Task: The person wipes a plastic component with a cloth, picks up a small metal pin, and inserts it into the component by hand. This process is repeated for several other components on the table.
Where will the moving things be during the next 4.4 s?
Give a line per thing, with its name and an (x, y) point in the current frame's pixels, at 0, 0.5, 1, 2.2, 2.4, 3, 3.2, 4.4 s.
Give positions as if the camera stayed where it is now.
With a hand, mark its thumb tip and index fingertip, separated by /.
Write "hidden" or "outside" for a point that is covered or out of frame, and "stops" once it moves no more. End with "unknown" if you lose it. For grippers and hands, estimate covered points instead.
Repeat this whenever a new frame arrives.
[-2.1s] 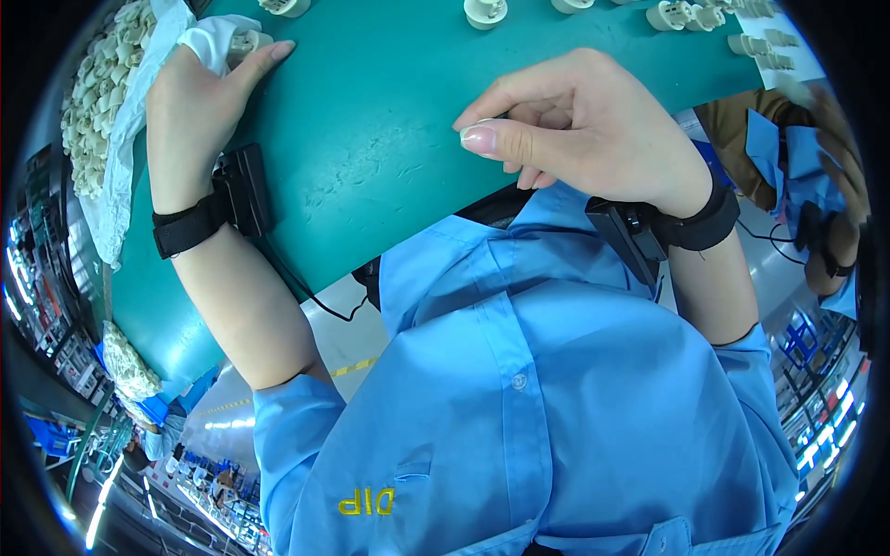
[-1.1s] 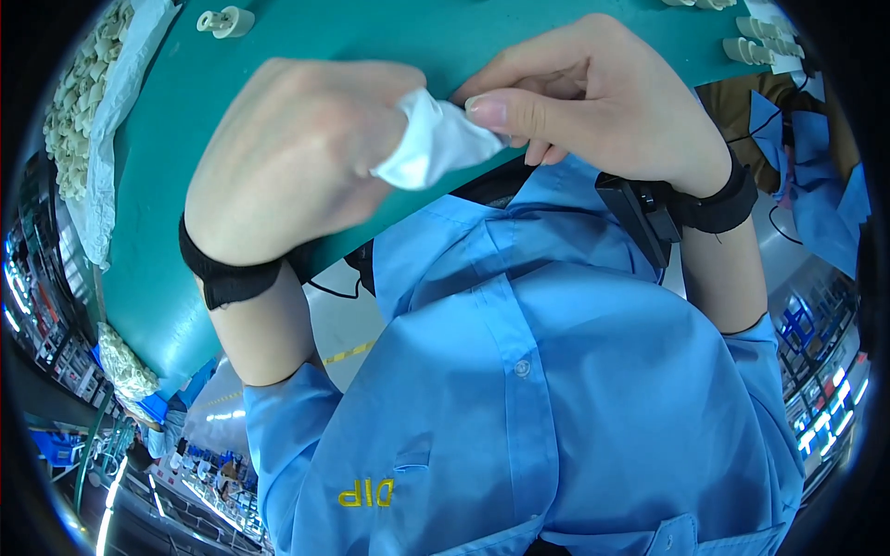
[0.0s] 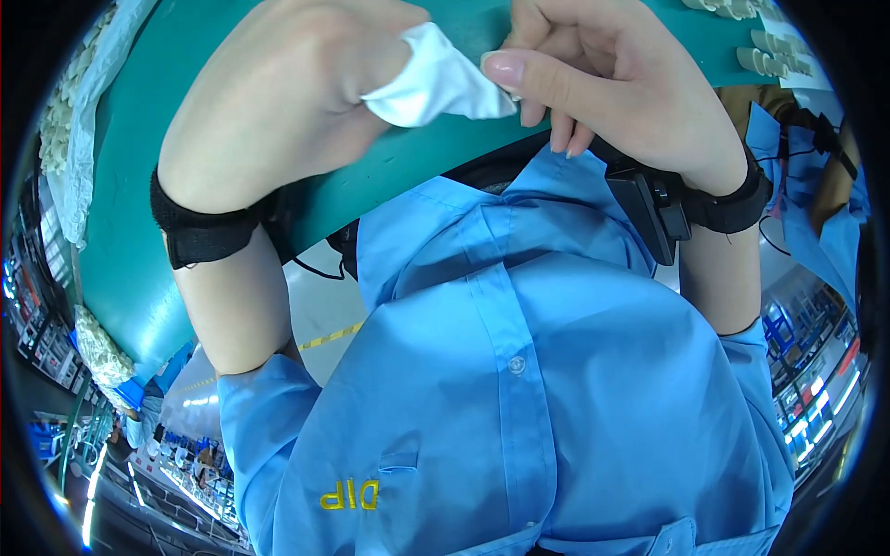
white wiping cloth: (435, 83) (428, 102) (423, 75) hidden hidden hidden hidden (116, 28)
cream plastic socket component: (509, 95) (507, 85) (513, 77) outside outside outside stops
cream plastic socket component: hidden hidden hidden hidden hidden (793, 76) (793, 76) (770, 71)
left hand: (392, 97)/(409, 82) (389, 95)/(398, 84) (379, 91)/(387, 76) unknown
right hand: (501, 59)/(529, 81) (495, 54)/(528, 82) (516, 82)/(506, 92) outside outside (755, 101)/(749, 107) (772, 103)/(764, 110) (782, 55)/(750, 72)

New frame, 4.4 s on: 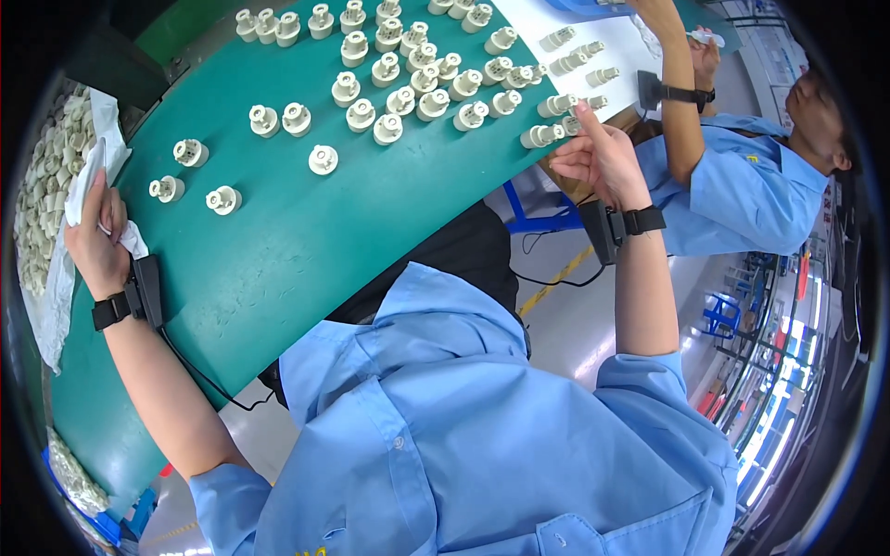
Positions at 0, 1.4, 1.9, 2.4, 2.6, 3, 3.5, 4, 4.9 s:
white wiping cloth: (86, 183) (72, 217) (294, 276) (301, 281) (256, 271) (269, 270) (302, 269) (283, 261) (218, 240)
cream plastic socket component: (572, 125) (319, 256) (312, 244) (311, 249) (311, 252) (313, 249) (321, 246) stops
left hand: (102, 178)/(106, 198) (92, 217)/(96, 211) (263, 299)/(266, 287) (257, 286)/(255, 283) (242, 276)/(235, 271) (249, 282)/(243, 279) (263, 288)/(259, 285) (254, 278)/(247, 275) (208, 249)/(209, 246)
right hand: (579, 103)/(563, 133) (327, 267)/(321, 236) (322, 245)/(325, 226) unknown

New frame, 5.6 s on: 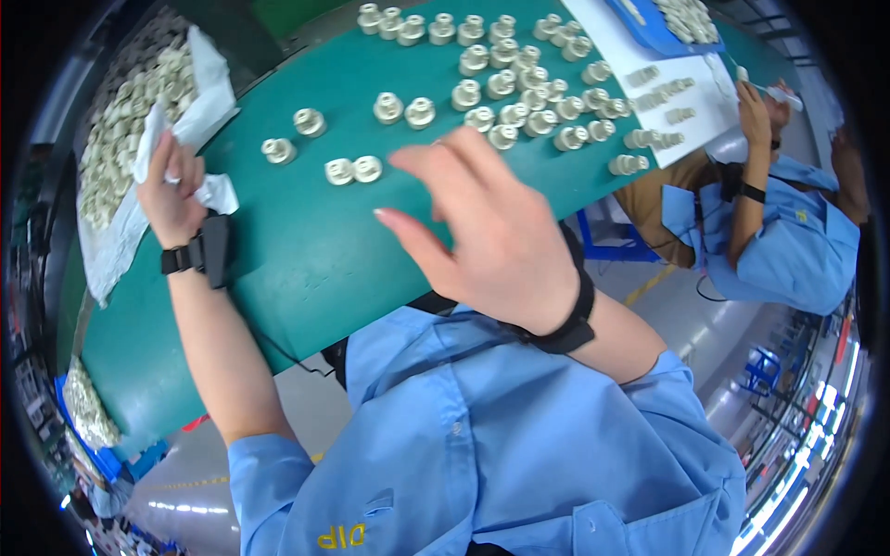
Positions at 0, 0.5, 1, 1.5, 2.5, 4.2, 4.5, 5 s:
white wiping cloth: (152, 139) (160, 136) (164, 135) (162, 136) (175, 126) hidden (176, 129) (178, 127)
cream plastic socket component: (627, 164) (627, 164) (489, 181) (484, 178) (477, 170) (470, 163) stops
cream plastic socket component: hidden hidden hidden hidden hidden (627, 158) (627, 158) (513, 184)
left hand: (167, 135)/(176, 129) (173, 131)/(173, 152) (177, 128)/(181, 147) (178, 129)/(184, 148) (194, 121)/(201, 125) unknown
right hand: (417, 201)/(417, 168) (645, 152)/(622, 159) (500, 152)/(476, 168) (486, 150)/(474, 169) (473, 144)/(473, 163) (630, 188)/(624, 186) (648, 151)/(625, 159) (529, 152)/(505, 168)

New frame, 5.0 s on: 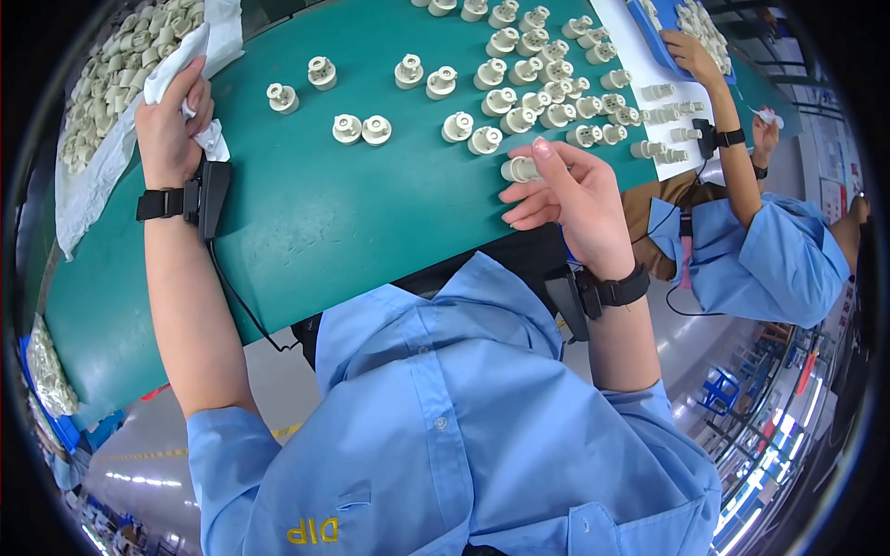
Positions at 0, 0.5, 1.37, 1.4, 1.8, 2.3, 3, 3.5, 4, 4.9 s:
white wiping cloth: (175, 64) (175, 63) (174, 70) (176, 67) (310, 181) (412, 235) (406, 214) (415, 221) (294, 118) (170, 67)
cream plastic socket component: (520, 170) (514, 170) (509, 172) (510, 171) (450, 203) (446, 204) (451, 205) (446, 206) (538, 163) (524, 144)
left hand: (196, 64)/(206, 58) (198, 63)/(206, 61) (195, 65)/(204, 63) (194, 65)/(204, 62) (322, 190)/(326, 168) (358, 228)/(361, 225) (353, 217)/(349, 216) (366, 224)/(362, 220) (284, 137)/(302, 108) (185, 66)/(182, 95)
right hand: (543, 140)/(511, 154) (524, 143)/(506, 155) (518, 147)/(500, 163) (519, 147)/(500, 163) (450, 184)/(438, 196) (441, 189)/(433, 198) (442, 189)/(436, 201) (443, 191)/(439, 202) (543, 156)/(527, 156) (665, 150)/(670, 152)

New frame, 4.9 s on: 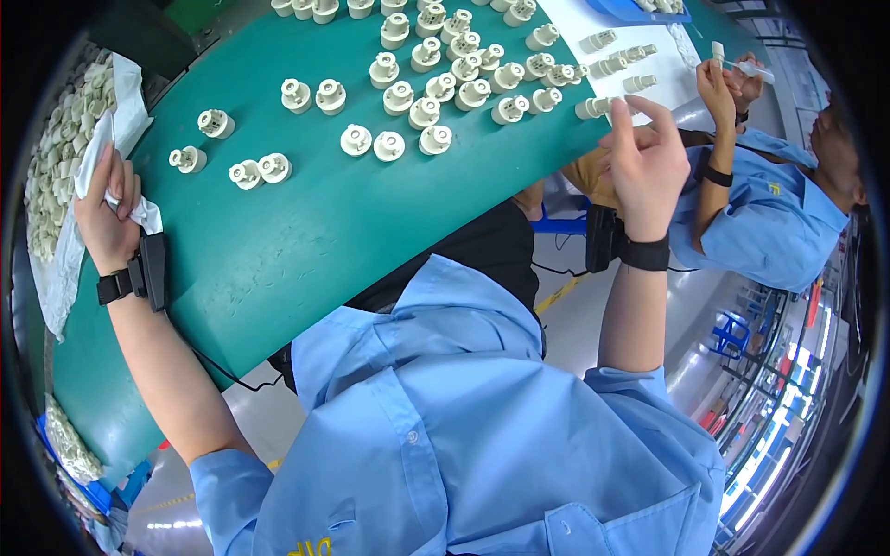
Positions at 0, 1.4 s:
white wiping cloth: (95, 153) (135, 202)
cream plastic socket component: (592, 107) (368, 210)
right hand: (617, 105)/(625, 106) (357, 175)/(355, 199)

